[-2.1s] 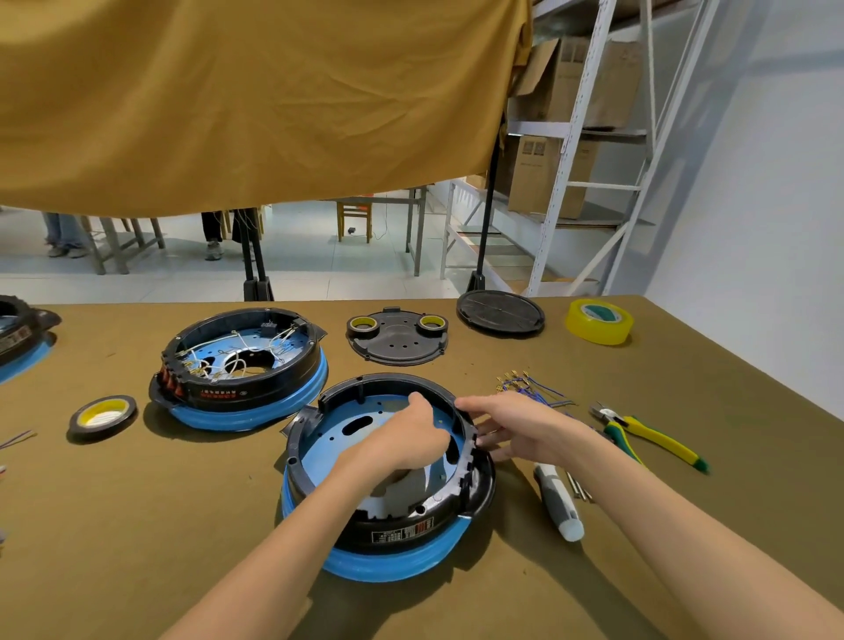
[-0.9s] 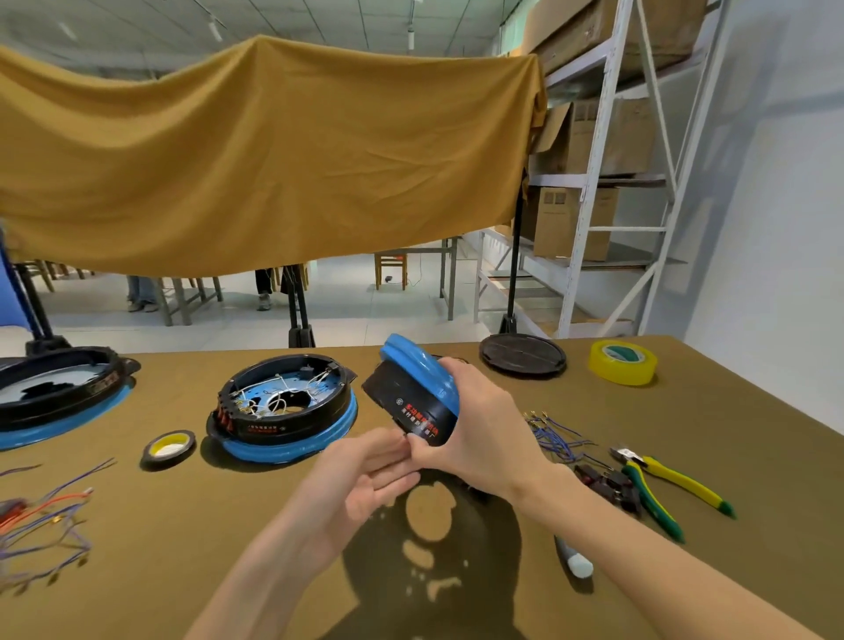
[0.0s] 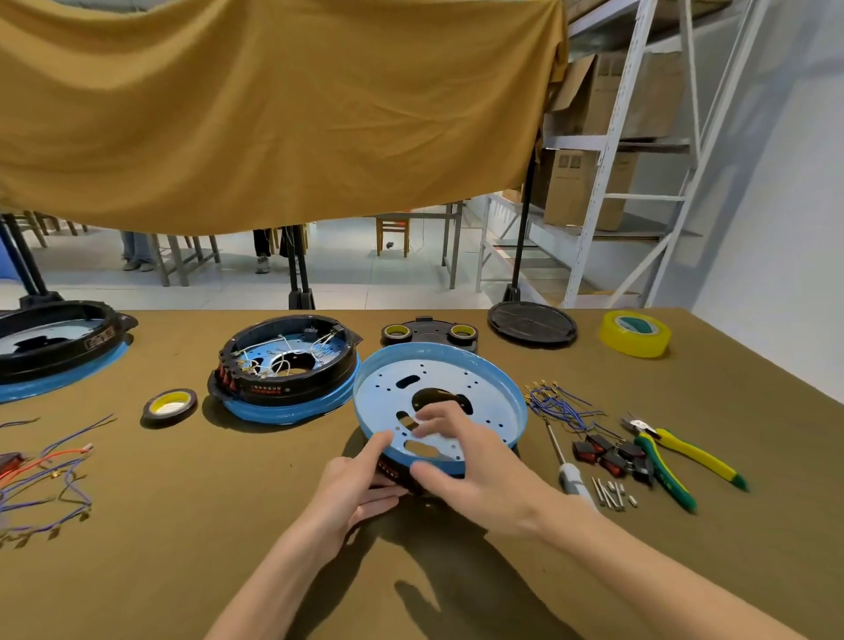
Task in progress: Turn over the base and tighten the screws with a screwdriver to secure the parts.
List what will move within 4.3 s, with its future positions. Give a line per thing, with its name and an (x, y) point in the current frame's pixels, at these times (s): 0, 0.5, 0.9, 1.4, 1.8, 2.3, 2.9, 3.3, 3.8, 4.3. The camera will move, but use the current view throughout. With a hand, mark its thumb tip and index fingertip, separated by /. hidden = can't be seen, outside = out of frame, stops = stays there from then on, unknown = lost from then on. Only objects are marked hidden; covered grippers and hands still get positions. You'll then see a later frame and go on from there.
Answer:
blue perforated round base pan: (440, 406) (445, 419) (446, 424) (451, 420) (458, 411) (462, 419) (466, 426) (470, 431) stops
black plastic housing ring: (435, 446) (445, 455) (444, 458) (447, 452) (459, 442) (458, 450) (461, 457) (463, 462) stops
small silver screw: hidden hidden hidden hidden hidden hidden (499, 386) (405, 411) (395, 425) (390, 430)
left hand: (397, 436)/(398, 459) (376, 416)/(383, 442) (382, 434)/(381, 441) (382, 440)/(376, 429) (393, 442)/(393, 429) (394, 439)/(391, 430) (398, 438)/(393, 432) (403, 404)/(396, 440) (376, 393)/(395, 443) (374, 418)/(388, 444)
right hand: (412, 463)/(413, 415) (476, 418)/(517, 387) (478, 430)/(522, 402) (528, 380)/(547, 397) (588, 468)/(599, 460) (601, 479)/(599, 472) (499, 385)/(492, 382) (412, 396)/(406, 391) (399, 411)/(392, 408) (394, 424)/(383, 429)

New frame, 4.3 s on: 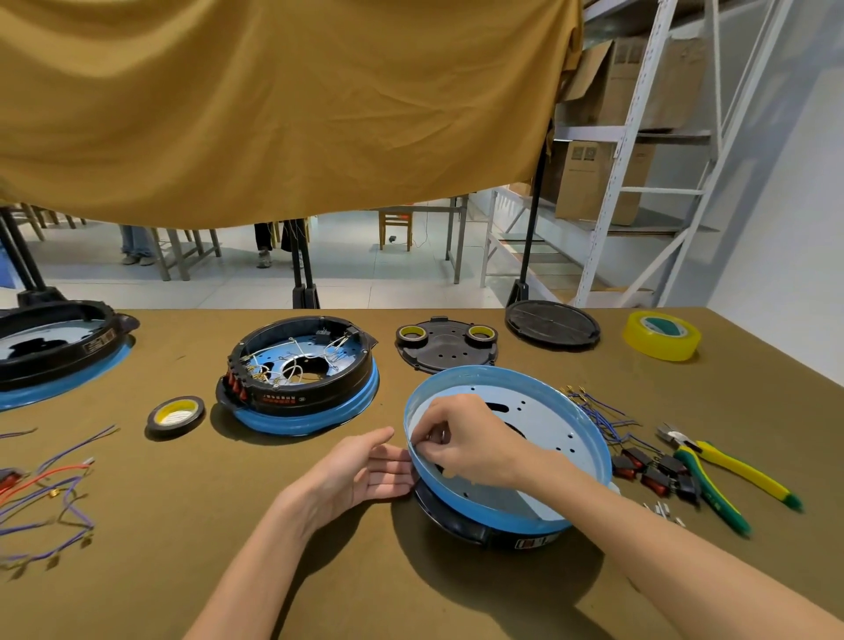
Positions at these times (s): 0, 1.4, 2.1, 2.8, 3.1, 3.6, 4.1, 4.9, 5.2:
blue perforated round base pan: (508, 446) (511, 429) (509, 406) (509, 421) (525, 424) (523, 411) (516, 422) (524, 453) (524, 453)
black plastic housing ring: (498, 483) (503, 466) (500, 459) (505, 466) (510, 466) (508, 468) (510, 467) (516, 485) (513, 487)
left hand: (396, 431)/(412, 459) (411, 442)/(421, 437) (414, 442)/(419, 435) (414, 449)/(422, 440) (419, 445)/(427, 440) (419, 445)/(426, 442) (421, 447)/(426, 445) (426, 420)/(427, 462) (434, 428)/(425, 459)
right hand: (421, 439)/(409, 446) (430, 445)/(425, 416) (449, 397)/(459, 427) (424, 454)/(425, 441) (433, 445)/(433, 426) (431, 454)/(429, 429) (423, 456)/(423, 438) (422, 494)/(427, 455) (464, 444)/(462, 411)

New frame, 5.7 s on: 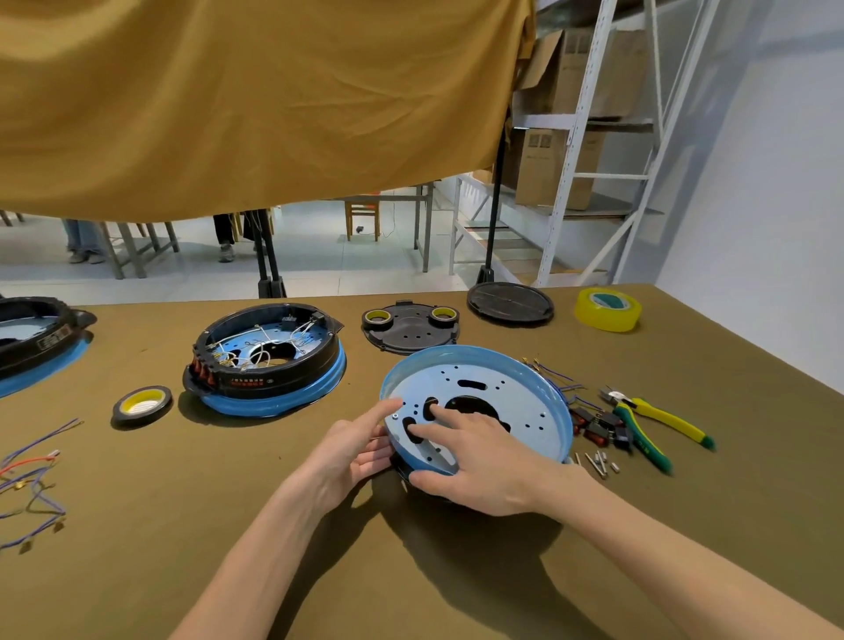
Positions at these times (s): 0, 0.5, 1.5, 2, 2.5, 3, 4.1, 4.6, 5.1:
gray and white screwdriver: (564, 485) (564, 485) (567, 359) (460, 375) (456, 375) (436, 365) (403, 321) (410, 326) (408, 330)
left hand: (402, 402)/(395, 426) (397, 422)/(391, 420) (397, 389)/(379, 406) (381, 404)/(379, 426) (382, 405)/(379, 425) (384, 405)/(379, 427) (379, 440)/(382, 434) stops
right hand: (408, 471)/(407, 419) (566, 373)/(563, 378) (564, 358)/(576, 360) (446, 379)/(471, 370) (444, 380)/(469, 370) (430, 370)/(437, 355) (385, 289)/(399, 275) (395, 303)/(406, 276) (386, 298)/(408, 276)

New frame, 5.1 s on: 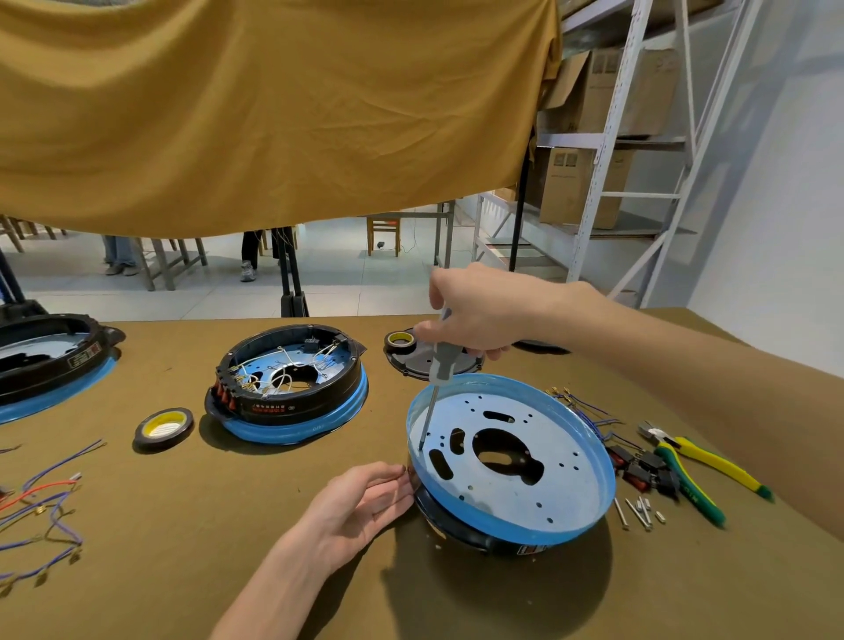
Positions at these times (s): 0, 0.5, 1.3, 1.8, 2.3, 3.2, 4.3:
left hand: (406, 474)/(405, 469) (409, 475)/(408, 472) (409, 478)/(409, 472) (406, 482)/(408, 473) (413, 476)/(409, 474) (417, 496)/(402, 469) (415, 486)/(415, 465)
right hand: (415, 329)/(437, 305) (425, 334)/(439, 310) (430, 350)/(426, 308) (431, 353)/(429, 310) (430, 349)/(434, 313) (420, 327)/(442, 298) (434, 327)/(449, 296)

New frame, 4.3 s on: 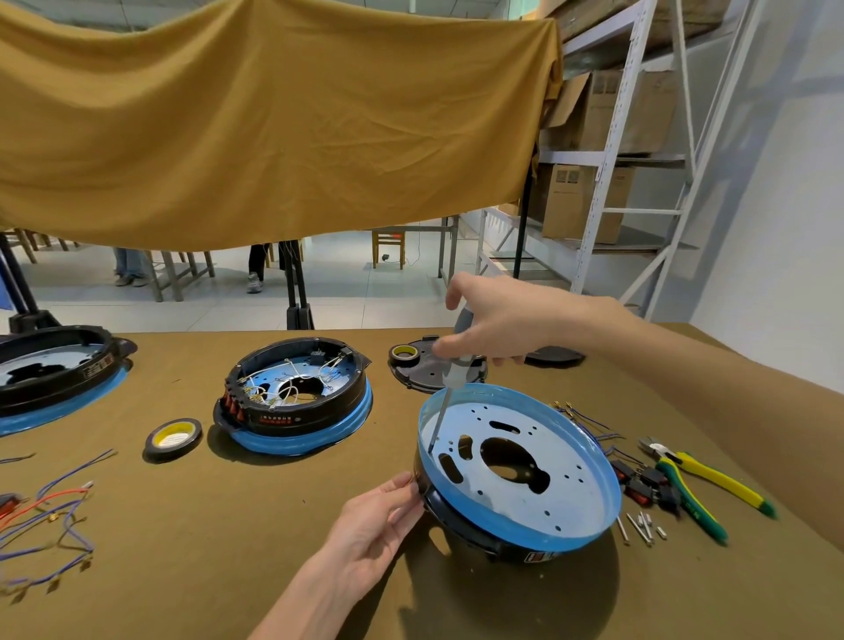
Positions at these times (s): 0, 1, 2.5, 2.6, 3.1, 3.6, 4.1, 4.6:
right hand: (438, 342)/(452, 313) (438, 336)/(460, 314) (418, 327)/(435, 299) (433, 341)/(433, 302) (451, 340)/(460, 301) (450, 338)/(457, 301) (442, 337)/(448, 297) (433, 335)/(438, 294)

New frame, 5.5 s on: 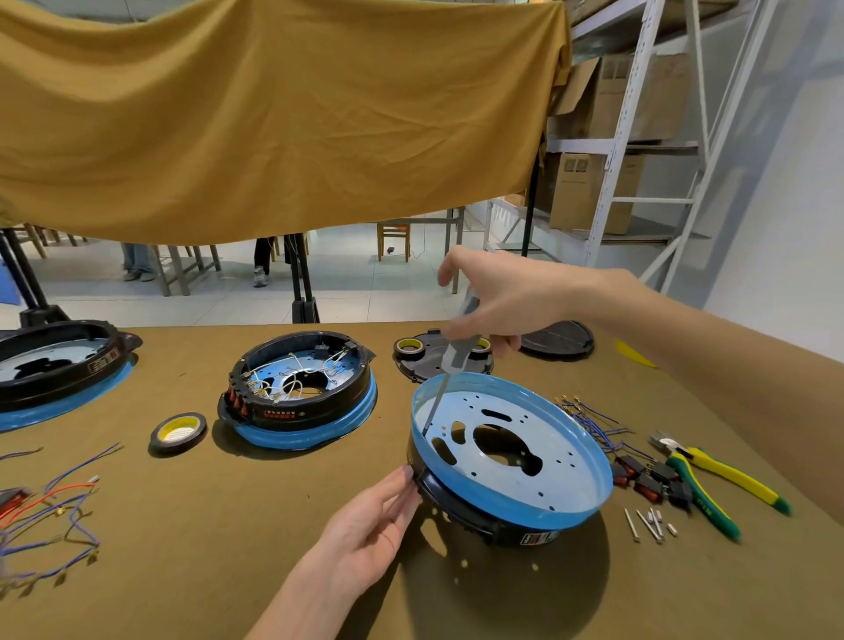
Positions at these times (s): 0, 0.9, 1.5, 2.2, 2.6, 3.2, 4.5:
gray and white screwdriver: (454, 358) (442, 378) (433, 374) (433, 380) (431, 374) (432, 380) (472, 371)
small silver screw: (423, 434) (418, 451) (418, 451) (419, 456) (420, 453) (419, 455) hidden
left hand: (418, 486)/(416, 474) (411, 482)/(414, 477) (411, 448)/(411, 476) (421, 456)/(412, 478) (423, 460)/(413, 478) (422, 459)/(411, 479) (433, 468)/(421, 478)
right hand: (443, 330)/(439, 286) (427, 355)/(429, 315) (423, 358)/(414, 313) (409, 350)/(431, 337) (415, 371)/(410, 331) (421, 367)/(408, 325) (466, 352)/(477, 352)

